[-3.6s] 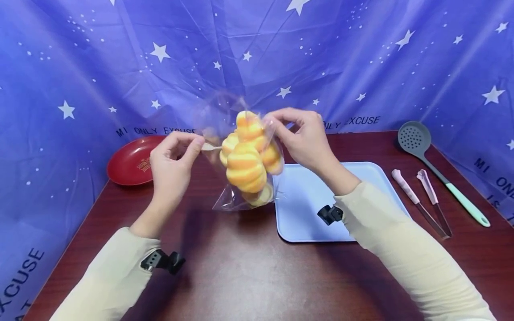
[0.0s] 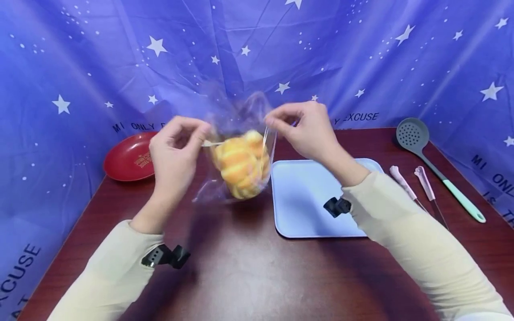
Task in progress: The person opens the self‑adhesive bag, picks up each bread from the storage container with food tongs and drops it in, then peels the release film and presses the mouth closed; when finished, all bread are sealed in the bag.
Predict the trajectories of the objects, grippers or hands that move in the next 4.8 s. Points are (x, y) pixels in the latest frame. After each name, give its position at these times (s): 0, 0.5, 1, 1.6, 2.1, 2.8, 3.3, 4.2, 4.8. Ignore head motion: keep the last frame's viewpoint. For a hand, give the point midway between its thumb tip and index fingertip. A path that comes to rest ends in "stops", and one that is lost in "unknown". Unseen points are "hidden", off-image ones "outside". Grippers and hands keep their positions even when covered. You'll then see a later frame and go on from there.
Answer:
clear plastic bag of bread rolls: hidden (244, 145) (243, 153) (236, 151) (236, 164) (238, 164) (237, 161) (242, 173) (240, 173)

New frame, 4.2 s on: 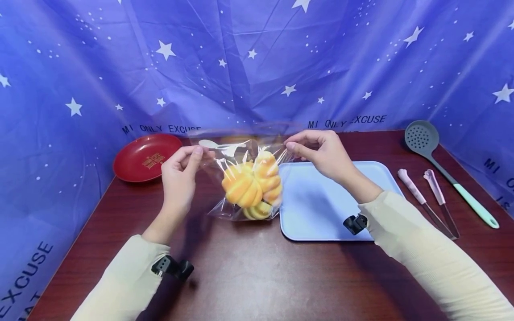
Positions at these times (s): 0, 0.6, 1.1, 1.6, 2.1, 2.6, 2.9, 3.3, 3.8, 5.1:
left hand: (207, 149) (202, 146) (203, 147) (205, 147) (205, 144) (203, 144) (201, 144) (203, 144) (206, 143) (194, 143)
right hand: (290, 145) (289, 144) (284, 126) (240, 129) (201, 136) (200, 132) (202, 129) (203, 124) (206, 127) (255, 74)

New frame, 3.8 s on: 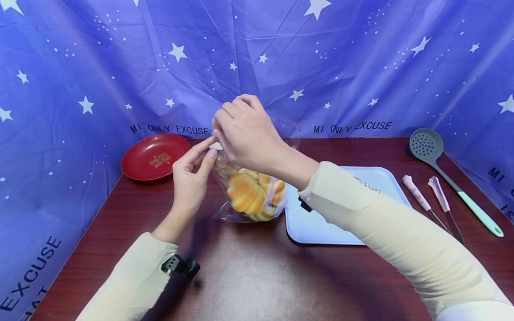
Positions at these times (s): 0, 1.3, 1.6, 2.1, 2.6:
thin clear release film strip: hidden (249, 110) (275, 98) (310, 97) (397, 73)
left hand: (218, 144) (206, 143) (201, 141) stops
right hand: (220, 128) (269, 78) (305, 62) (369, 36) outside

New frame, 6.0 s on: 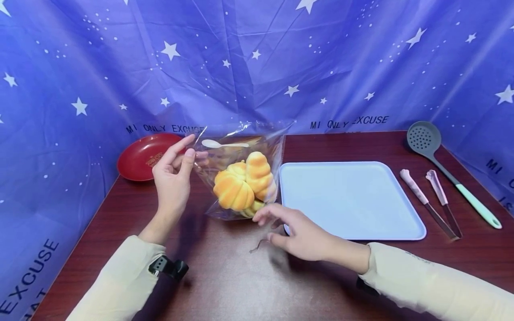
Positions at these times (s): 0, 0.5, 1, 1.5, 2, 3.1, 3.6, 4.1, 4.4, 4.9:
right hand: (264, 230) (290, 199) (289, 169) (286, 136) (279, 131) (287, 136) (289, 139) (293, 140) (288, 143) (284, 136)

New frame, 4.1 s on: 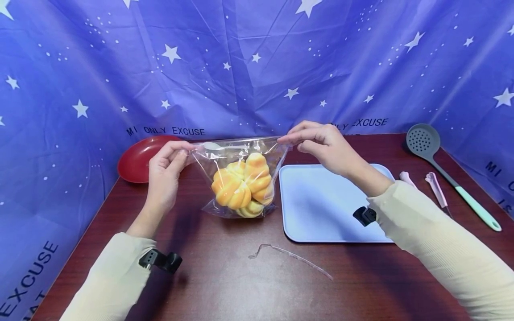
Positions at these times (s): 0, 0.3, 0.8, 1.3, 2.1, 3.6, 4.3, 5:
left hand: (191, 147) (194, 145) (194, 143) (196, 141) (197, 141) (204, 148) (211, 147) (211, 146)
right hand: (292, 142) (287, 145) (283, 137) (231, 143) (194, 147) (212, 158) (227, 158) (243, 156)

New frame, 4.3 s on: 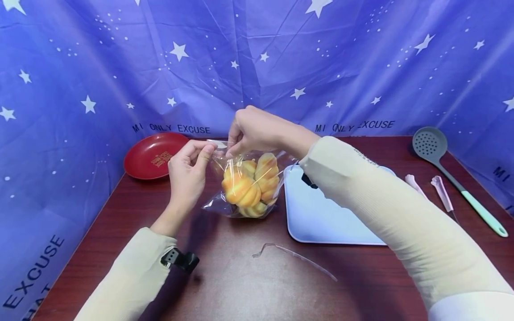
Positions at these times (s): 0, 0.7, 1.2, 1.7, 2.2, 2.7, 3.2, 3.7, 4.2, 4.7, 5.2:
clear plastic bag of bread rolls: (248, 178) (249, 177) (250, 178) (250, 178) (250, 178) (249, 178) (250, 178) (249, 178) (248, 177) (246, 176) (239, 194)
left hand: (217, 144) (217, 144) (218, 145) (218, 147) (217, 148) (215, 146) (211, 147) (210, 151) (206, 150) (202, 151) (194, 154)
right hand: (233, 157) (249, 155) (262, 154) (280, 153) (295, 151) (304, 152) (305, 153) (304, 155) (297, 151) (295, 148) (297, 157)

